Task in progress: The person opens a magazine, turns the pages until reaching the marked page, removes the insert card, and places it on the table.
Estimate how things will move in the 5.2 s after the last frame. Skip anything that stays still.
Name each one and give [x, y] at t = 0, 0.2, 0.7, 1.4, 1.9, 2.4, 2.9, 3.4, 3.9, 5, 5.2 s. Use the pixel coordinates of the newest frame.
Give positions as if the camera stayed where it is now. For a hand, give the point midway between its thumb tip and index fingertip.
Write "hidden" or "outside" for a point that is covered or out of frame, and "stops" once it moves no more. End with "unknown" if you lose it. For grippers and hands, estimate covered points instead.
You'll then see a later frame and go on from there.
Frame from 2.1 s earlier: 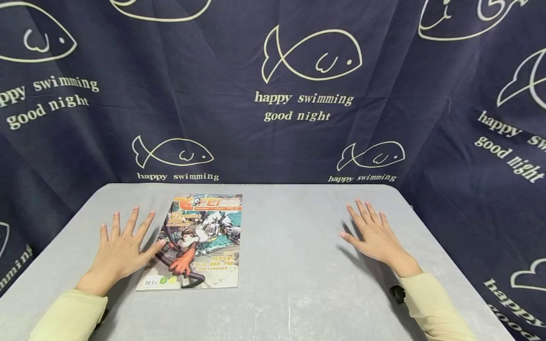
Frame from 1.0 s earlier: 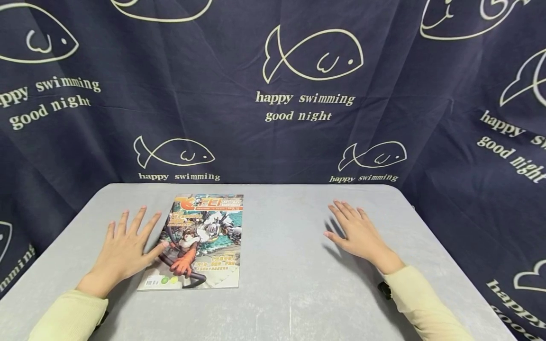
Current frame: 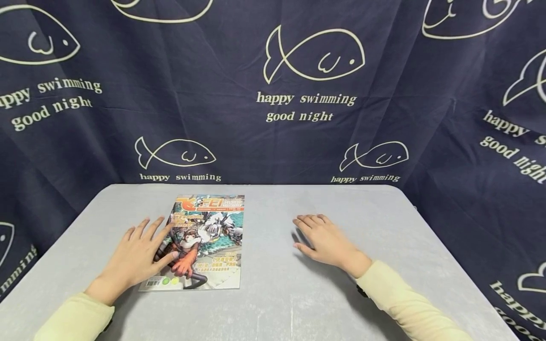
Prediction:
left hand: [179, 239] [181, 241] [185, 247] [189, 256] [189, 263] [190, 269] [188, 273] stops
right hand: [299, 232] [292, 236] [277, 244] [258, 255] [250, 264] [243, 273] [241, 281] [241, 283] [240, 284] [238, 277] [238, 278]

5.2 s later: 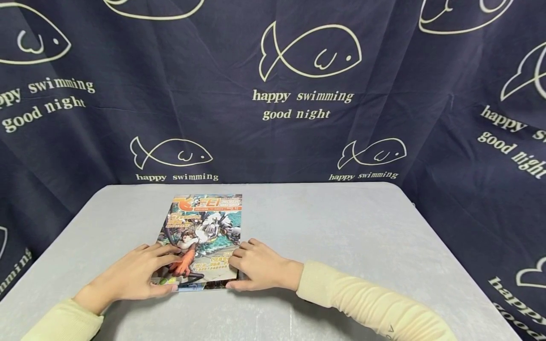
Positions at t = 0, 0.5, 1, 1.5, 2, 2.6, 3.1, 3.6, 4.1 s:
left hand: [183, 274] [185, 274] [190, 275] [189, 271] [184, 266] [178, 259] [172, 248] [160, 239] [156, 238]
right hand: [236, 278] [238, 269] [236, 264] [236, 260] [233, 249] [234, 247] [233, 261] [233, 268] [233, 274]

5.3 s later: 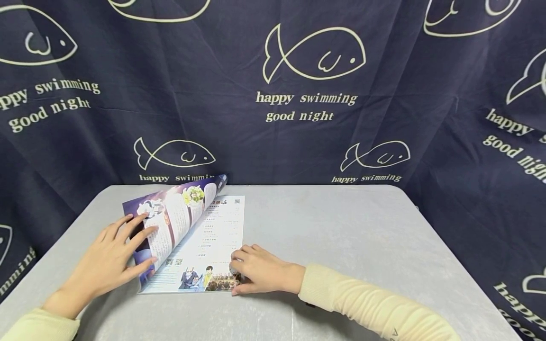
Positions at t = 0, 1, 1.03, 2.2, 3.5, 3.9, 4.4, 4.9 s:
illustrated magazine: [187, 240] [179, 238] [179, 238] [169, 237] [158, 242] stops
left hand: [158, 246] [157, 244] [157, 244] [151, 246] [159, 262] [168, 267] [176, 275] [178, 279]

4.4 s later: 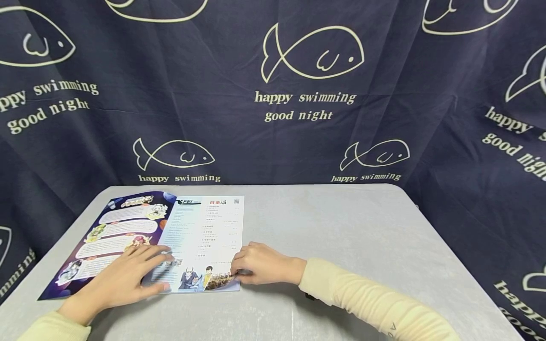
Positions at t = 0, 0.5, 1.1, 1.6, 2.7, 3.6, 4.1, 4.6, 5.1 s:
left hand: [175, 275] [178, 280] [178, 280] [178, 280] [176, 277] [180, 277] [176, 270] [174, 260] [167, 251]
right hand: [239, 280] [239, 278] [239, 277] [237, 276] [237, 273] [235, 262] [235, 249] [235, 244] [232, 252]

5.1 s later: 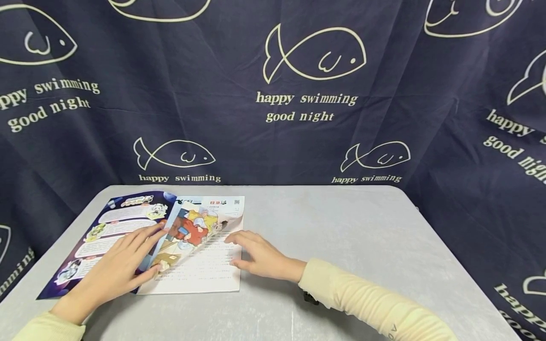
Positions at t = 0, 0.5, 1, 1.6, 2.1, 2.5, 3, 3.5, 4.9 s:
left hand: [167, 251] [166, 250] [166, 254] [167, 258] [166, 256] [165, 256] [164, 259] [161, 260] [168, 272]
right hand: [233, 253] [231, 269] [231, 276] [231, 283] [231, 283] [231, 282] [233, 281] [235, 280] [235, 265]

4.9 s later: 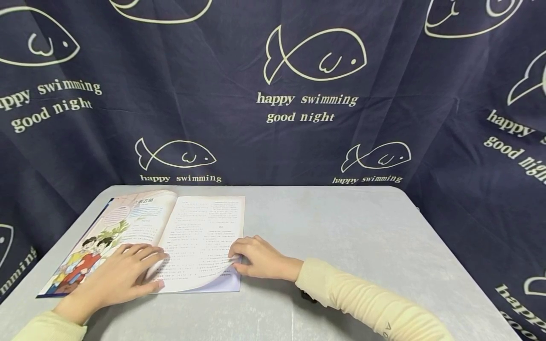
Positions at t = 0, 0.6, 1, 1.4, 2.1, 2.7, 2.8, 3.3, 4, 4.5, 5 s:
left hand: [169, 271] [172, 277] [173, 278] [172, 275] [171, 272] [166, 263] [165, 262] [161, 252] [165, 255] stops
right hand: [236, 265] [233, 257] [232, 252] [233, 252] [238, 245] [238, 250] [237, 252] [235, 265] [236, 275] [236, 279] [235, 284]

